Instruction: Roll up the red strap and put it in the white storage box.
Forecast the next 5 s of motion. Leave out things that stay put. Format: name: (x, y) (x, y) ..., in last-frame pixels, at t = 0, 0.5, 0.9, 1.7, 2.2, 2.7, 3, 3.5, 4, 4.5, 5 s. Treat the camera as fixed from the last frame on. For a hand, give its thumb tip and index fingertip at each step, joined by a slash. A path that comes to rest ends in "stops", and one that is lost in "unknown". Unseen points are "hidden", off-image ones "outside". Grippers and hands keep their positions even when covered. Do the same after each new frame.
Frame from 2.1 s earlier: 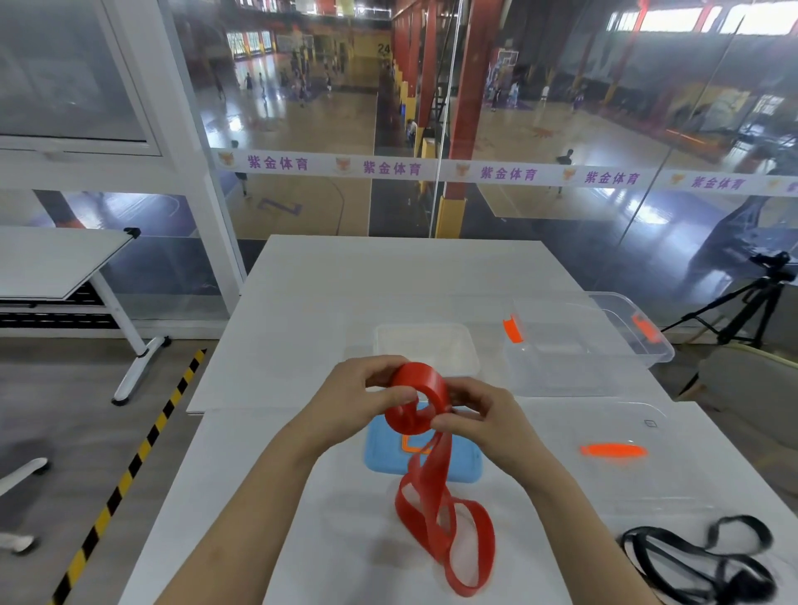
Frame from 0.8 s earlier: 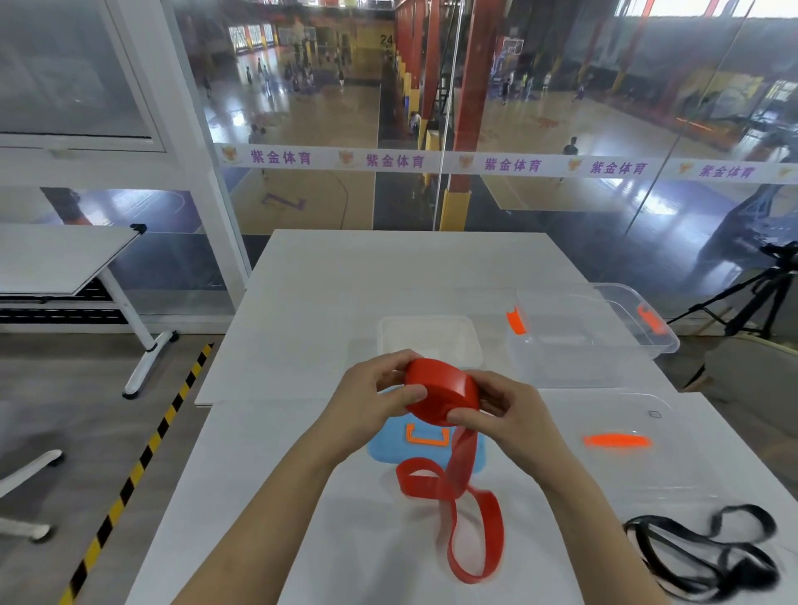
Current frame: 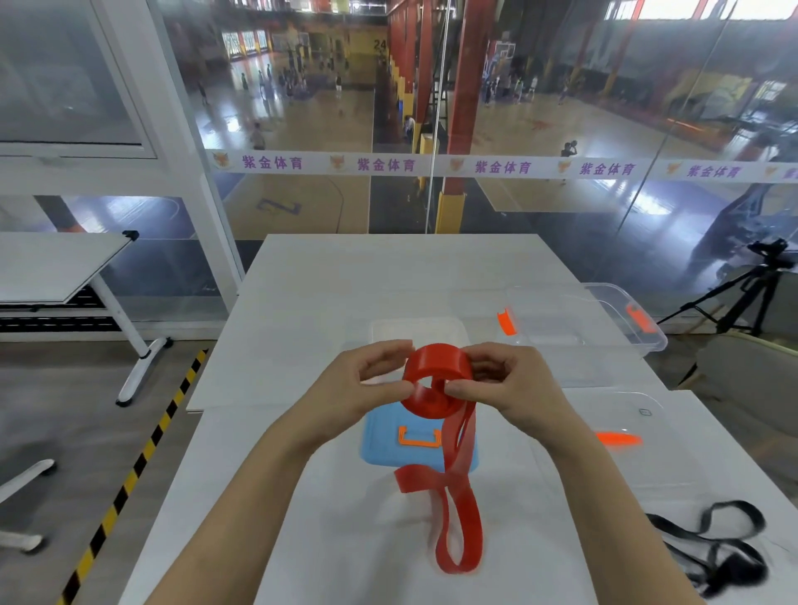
red strap: (440, 397) (436, 399) (438, 394) (432, 392) (436, 386) (442, 368) (440, 380) (437, 395) (435, 403) (446, 385) (442, 418)
left hand: (415, 385)/(416, 345) (436, 381)/(436, 351) (435, 368)/(434, 341) (422, 385)/(423, 340) (425, 360)/(429, 336) (418, 339)/(423, 314) (415, 372)/(419, 344) (440, 382)/(439, 356) (419, 402)/(422, 353) (419, 366)/(425, 345) (446, 410)/(446, 385)
right hand: (445, 387)/(447, 359) (442, 395)/(444, 352) (457, 391)/(463, 362) (446, 395)/(449, 367) (456, 397)/(455, 355) (467, 376)/(464, 333) (461, 386)/(461, 353) (449, 401)/(448, 358) (450, 410)/(450, 382) (466, 397)/(465, 360) (452, 419)/(451, 391)

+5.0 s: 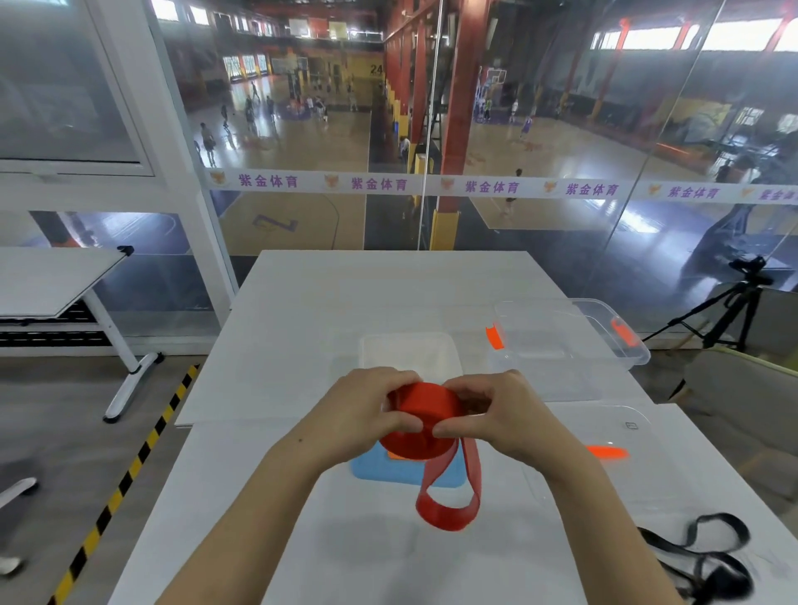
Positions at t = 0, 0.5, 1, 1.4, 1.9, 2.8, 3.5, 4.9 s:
red strap: (423, 427) (425, 423) (439, 390) (430, 414) (433, 420) (446, 433) (451, 438) (439, 416)
left hand: (426, 418)/(427, 395) (419, 422)/(418, 379) (422, 379)/(417, 355) (429, 404)/(432, 381) (416, 413)/(417, 370) (442, 418)/(445, 390) (445, 423)/(450, 398) (415, 400)/(417, 381)
right hand: (433, 427)/(432, 401) (441, 425)/(440, 397) (459, 409)/(457, 374) (437, 419)/(436, 394) (445, 426)/(447, 397) (455, 425)/(462, 405) (460, 423)/(464, 405) (461, 408)/(463, 389)

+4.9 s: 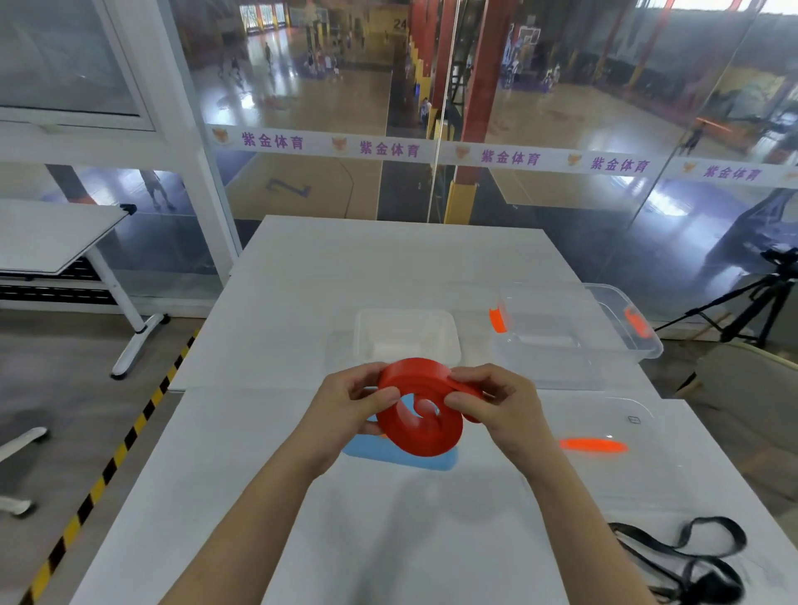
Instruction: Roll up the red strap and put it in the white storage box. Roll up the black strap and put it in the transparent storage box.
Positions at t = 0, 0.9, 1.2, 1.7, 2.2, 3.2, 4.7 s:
red strap: (421, 408) (379, 346) (387, 334) (391, 334) (385, 352) (386, 349) (406, 349)
black strap: (688, 561) (688, 561) hidden hidden hidden hidden (631, 569)
left hand: (396, 389)/(401, 368) (353, 333)/(364, 335) (367, 319)/(373, 325) (395, 351)/(351, 322) (395, 356)/(353, 324) (395, 356)/(355, 321) (629, 577)/(616, 541)
right hand: (447, 401)/(450, 380) (404, 348)/(407, 334) (407, 332)/(411, 327) (403, 327)/(407, 323) (395, 346)/(398, 342) (405, 340)/(411, 341) (726, 570)/(710, 553)

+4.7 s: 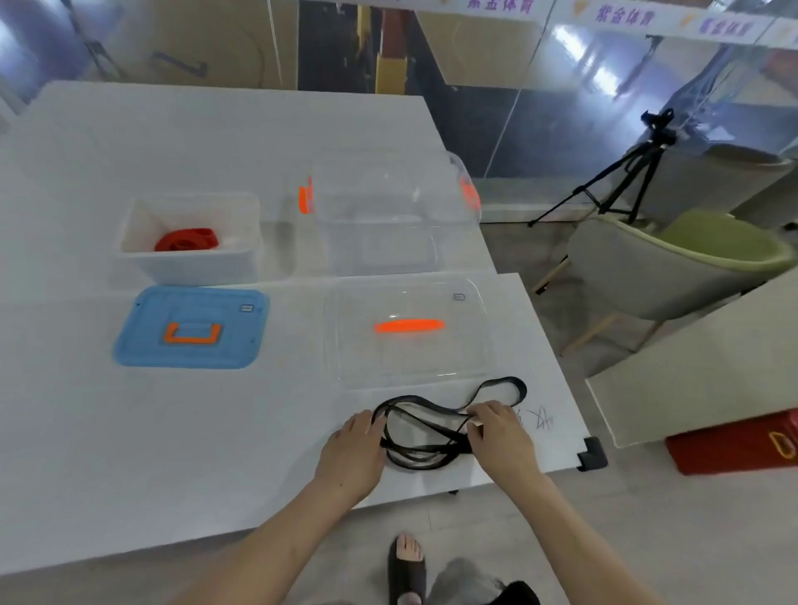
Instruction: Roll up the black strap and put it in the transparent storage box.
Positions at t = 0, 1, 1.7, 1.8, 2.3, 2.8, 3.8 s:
black strap: (434, 430) (524, 422) (614, 546) (620, 557) (586, 426) (585, 372) (633, 416)
left hand: (378, 445)/(381, 414) (437, 404)/(434, 380) (471, 351)/(467, 353) (460, 345)/(454, 350) (446, 313)/(447, 324) (430, 303)/(434, 283) (434, 290)/(432, 283)
right hand: (476, 424)/(470, 411) (531, 386)/(525, 375) (490, 328)/(488, 328) (490, 322)/(483, 314) (446, 342)/(459, 320) (455, 328)/(455, 312) (477, 304)/(481, 294)

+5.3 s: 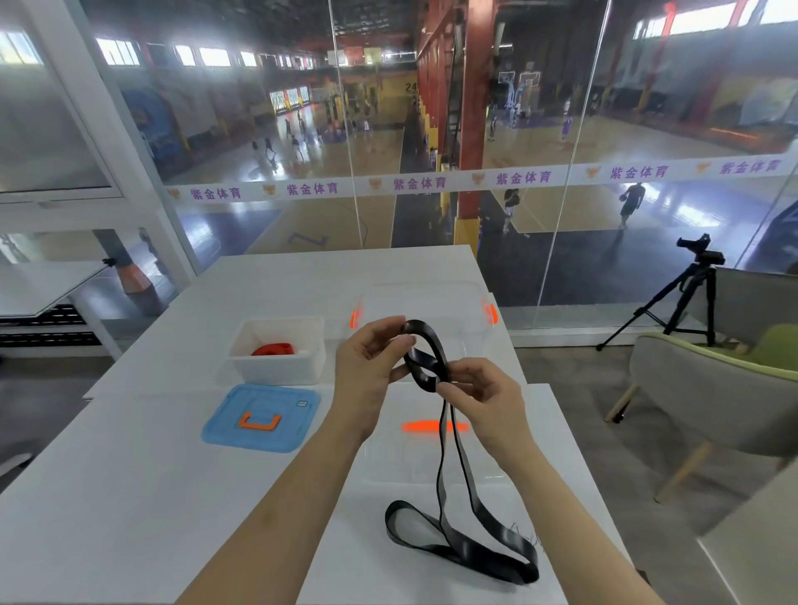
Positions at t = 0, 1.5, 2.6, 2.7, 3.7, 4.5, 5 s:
black strap: (435, 387) (434, 405) (436, 388) (439, 393) (441, 402) (442, 392) (448, 410)
left hand: (405, 343)/(406, 326) (440, 395)/(429, 382) (424, 377)/(429, 362) (423, 389)/(429, 373) (437, 391)/(446, 389) (429, 379)/(437, 364) (439, 399)/(444, 384)
right hand: (441, 386)/(446, 370) (451, 392)/(446, 376) (452, 400)/(448, 376) (454, 403)/(450, 380) (451, 410)/(446, 386) (464, 403)/(459, 379) (464, 409)/(459, 394)

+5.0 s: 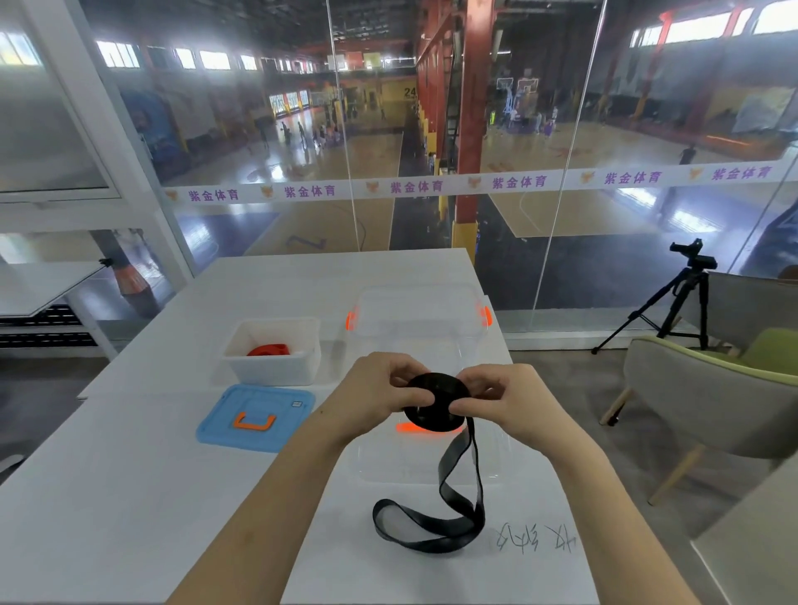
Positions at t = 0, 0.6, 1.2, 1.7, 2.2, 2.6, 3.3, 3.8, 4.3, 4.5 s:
black strap: (438, 407) (437, 412) (445, 397) (442, 380) (438, 389) (439, 375) (440, 383) (436, 407) (443, 387) (441, 396)
left hand: (429, 397)/(435, 382) (435, 409)/(439, 385) (423, 387)/(429, 371) (426, 363)/(434, 352) (432, 375)/(438, 357) (425, 358)/(428, 333) (414, 368)/(420, 354) (428, 395)/(434, 380) (422, 373)/(428, 360) (420, 389)/(427, 361)
right hand: (453, 406)/(449, 391) (453, 416)/(449, 402) (463, 396)/(459, 376) (464, 387)/(458, 363) (455, 386)/(447, 368) (462, 382)/(461, 361) (465, 386)/(464, 369) (449, 405)/(447, 383) (465, 392)/(462, 371) (460, 402)/(456, 379)

